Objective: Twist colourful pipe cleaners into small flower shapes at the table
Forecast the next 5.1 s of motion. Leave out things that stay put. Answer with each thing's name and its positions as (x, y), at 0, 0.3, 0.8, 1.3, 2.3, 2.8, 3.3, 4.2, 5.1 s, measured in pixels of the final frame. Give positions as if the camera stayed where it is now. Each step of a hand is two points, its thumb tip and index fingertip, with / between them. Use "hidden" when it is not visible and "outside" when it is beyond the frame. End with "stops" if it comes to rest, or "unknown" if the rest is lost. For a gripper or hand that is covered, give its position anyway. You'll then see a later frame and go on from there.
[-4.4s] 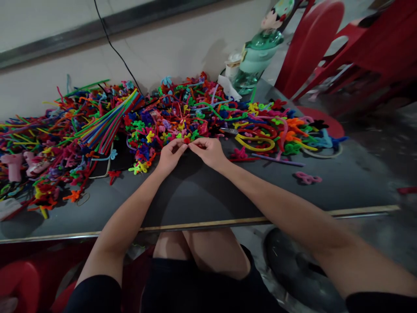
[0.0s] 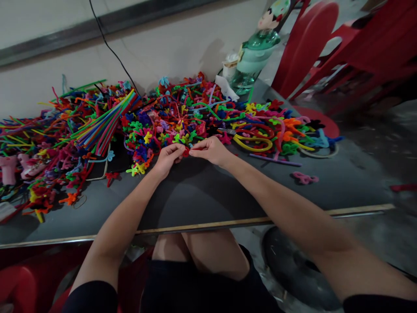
left hand: (186, 147)/(184, 152) (185, 144)/(187, 148) (185, 146)/(186, 149) (185, 148)/(186, 150) (191, 152)/(189, 155) (187, 146)/(188, 147) (180, 157)/(188, 153) (187, 151)/(185, 151) (129, 136)/(128, 131)

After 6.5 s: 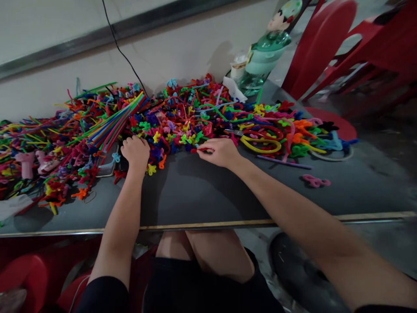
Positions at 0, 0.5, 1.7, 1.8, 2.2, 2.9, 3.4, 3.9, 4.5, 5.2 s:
left hand: (140, 140)/(136, 141) (143, 137)/(143, 131) (184, 155)/(190, 151) (170, 147)/(173, 142) (136, 145)/(124, 145) (140, 147)/(125, 147) (112, 146)/(122, 147) (126, 130)/(128, 126) (191, 147)/(191, 147) (167, 141)/(151, 129)
right hand: (199, 150)/(197, 151) (199, 151)/(197, 151) (195, 157)/(197, 159) (195, 156)/(197, 157) (193, 157)/(194, 159) (193, 157)/(193, 159) (193, 157)/(193, 159) (192, 156)/(192, 158) (195, 148)/(196, 150) (193, 151)/(193, 152)

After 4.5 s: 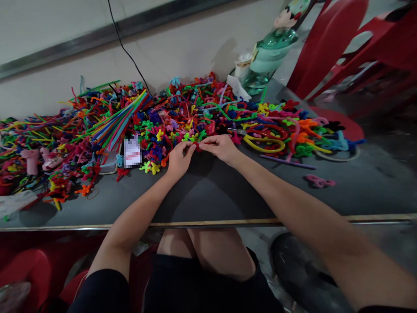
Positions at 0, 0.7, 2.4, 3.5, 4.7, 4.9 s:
black smartphone: (133, 150) (133, 150) (116, 130) (149, 131) (150, 134) (150, 137)
left hand: (194, 145)/(194, 146) (169, 139)/(154, 126) (125, 144)/(117, 151) (131, 130)/(139, 132) (124, 126)/(139, 126) (121, 129)/(134, 126)

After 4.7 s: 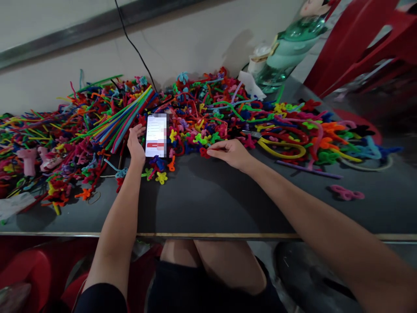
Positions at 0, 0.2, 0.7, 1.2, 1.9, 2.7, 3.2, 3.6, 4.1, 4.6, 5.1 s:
left hand: (128, 126)/(143, 126) (124, 129)/(138, 126) (144, 134)/(151, 131) (148, 137)/(154, 135) (138, 138)/(149, 136) (145, 137)/(149, 129) (211, 153)/(208, 145) (202, 153)/(204, 152) (205, 152)/(207, 151) (203, 152)/(207, 150) (208, 154)/(208, 152)

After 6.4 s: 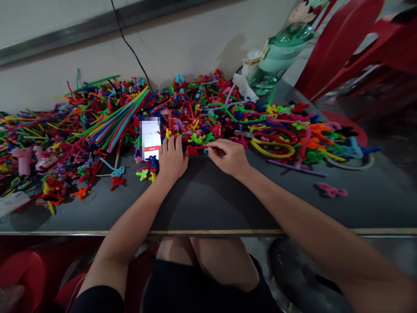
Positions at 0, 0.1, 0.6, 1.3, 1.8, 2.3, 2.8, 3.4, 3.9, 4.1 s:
red pipe cleaner: (193, 150) (193, 151) (192, 152) (199, 150) (204, 153) (202, 149) (206, 163) (209, 166) (203, 160) (202, 156)
left hand: (186, 152)/(182, 135) (188, 153)/(184, 135) (185, 148)/(184, 132) (196, 148)/(197, 148) (202, 153)/(200, 153) (196, 148)/(199, 145) (203, 159)/(204, 157) (203, 164)/(206, 163) (200, 160)/(195, 165) (200, 153)/(194, 161)
right hand: (209, 148)/(204, 149) (209, 148)/(204, 149) (207, 149)/(203, 149) (214, 141)/(210, 139) (206, 150)/(202, 150) (203, 152)/(202, 156) (206, 164)/(207, 168) (209, 165)/(211, 171) (205, 160)/(204, 162) (202, 158)/(204, 162)

